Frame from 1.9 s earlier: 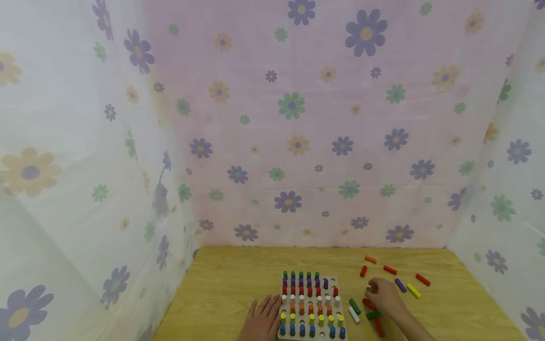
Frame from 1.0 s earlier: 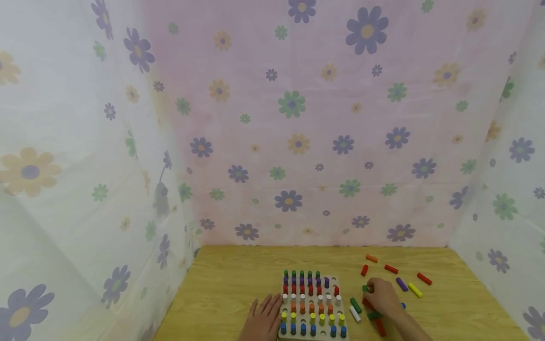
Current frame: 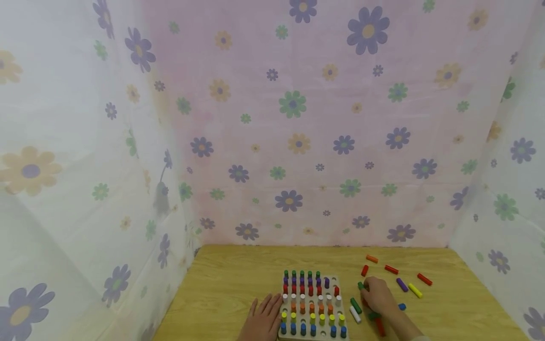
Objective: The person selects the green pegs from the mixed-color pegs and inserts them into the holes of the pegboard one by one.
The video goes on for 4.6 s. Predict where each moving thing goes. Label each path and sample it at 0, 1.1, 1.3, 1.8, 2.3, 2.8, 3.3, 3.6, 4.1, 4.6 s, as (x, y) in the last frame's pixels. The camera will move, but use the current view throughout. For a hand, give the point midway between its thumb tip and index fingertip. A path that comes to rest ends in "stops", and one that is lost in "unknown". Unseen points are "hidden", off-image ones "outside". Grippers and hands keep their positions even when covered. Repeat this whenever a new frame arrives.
green peg: (361, 286) (362, 278) (359, 277) (353, 276) (345, 274) (339, 275) (338, 275) (337, 275) (335, 274) (332, 274)
right hand: (356, 290) (355, 279) (353, 277) (346, 276) (338, 273) (334, 274) (332, 276) (331, 275) (328, 274) (326, 274)

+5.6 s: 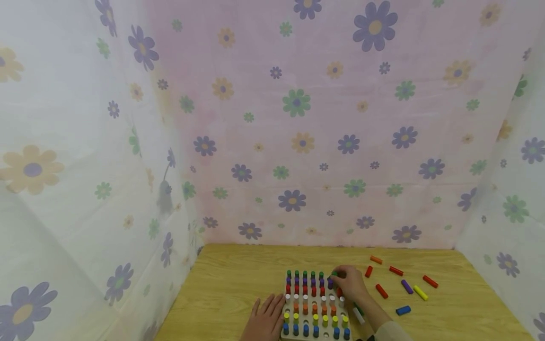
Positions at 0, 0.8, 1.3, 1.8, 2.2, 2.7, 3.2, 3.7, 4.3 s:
right hand: (326, 275) (326, 272) (322, 273) (321, 274) (325, 274) (340, 282) (352, 290) (354, 299) (353, 306)

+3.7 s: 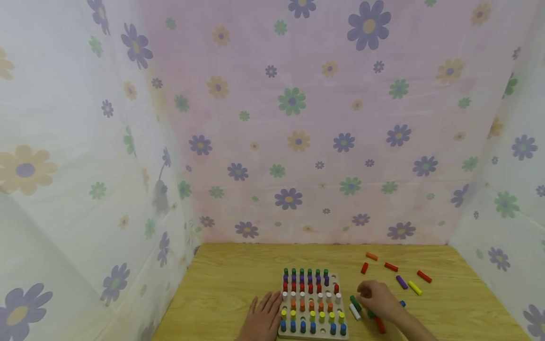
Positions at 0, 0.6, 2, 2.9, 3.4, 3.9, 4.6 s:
green peg: (355, 303) (355, 302) (355, 296) (353, 278) (347, 274) (342, 273) (338, 273)
right hand: (350, 296) (349, 303) (350, 300) (348, 280) (341, 276) (336, 275) (333, 273)

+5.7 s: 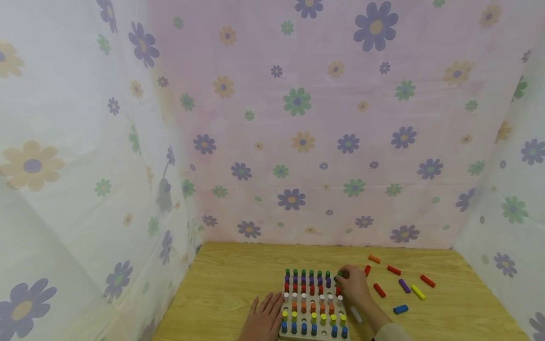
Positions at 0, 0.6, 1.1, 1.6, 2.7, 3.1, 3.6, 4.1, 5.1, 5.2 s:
right hand: (332, 275) (328, 277) (330, 277) (354, 276) (375, 314) (375, 317) (374, 319) (370, 319) stops

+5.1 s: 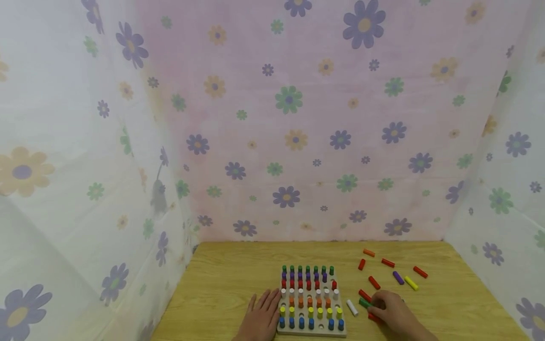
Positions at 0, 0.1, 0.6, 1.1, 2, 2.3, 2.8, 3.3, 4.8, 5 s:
green peg: (365, 304) (366, 304) (369, 296) (366, 287) (358, 277) (353, 276) (347, 275) (343, 273) (335, 278) (335, 278)
right hand: (361, 308) (362, 308) (365, 302) (362, 294) (354, 283) (349, 278) (343, 275) (338, 273) (330, 278) (330, 278)

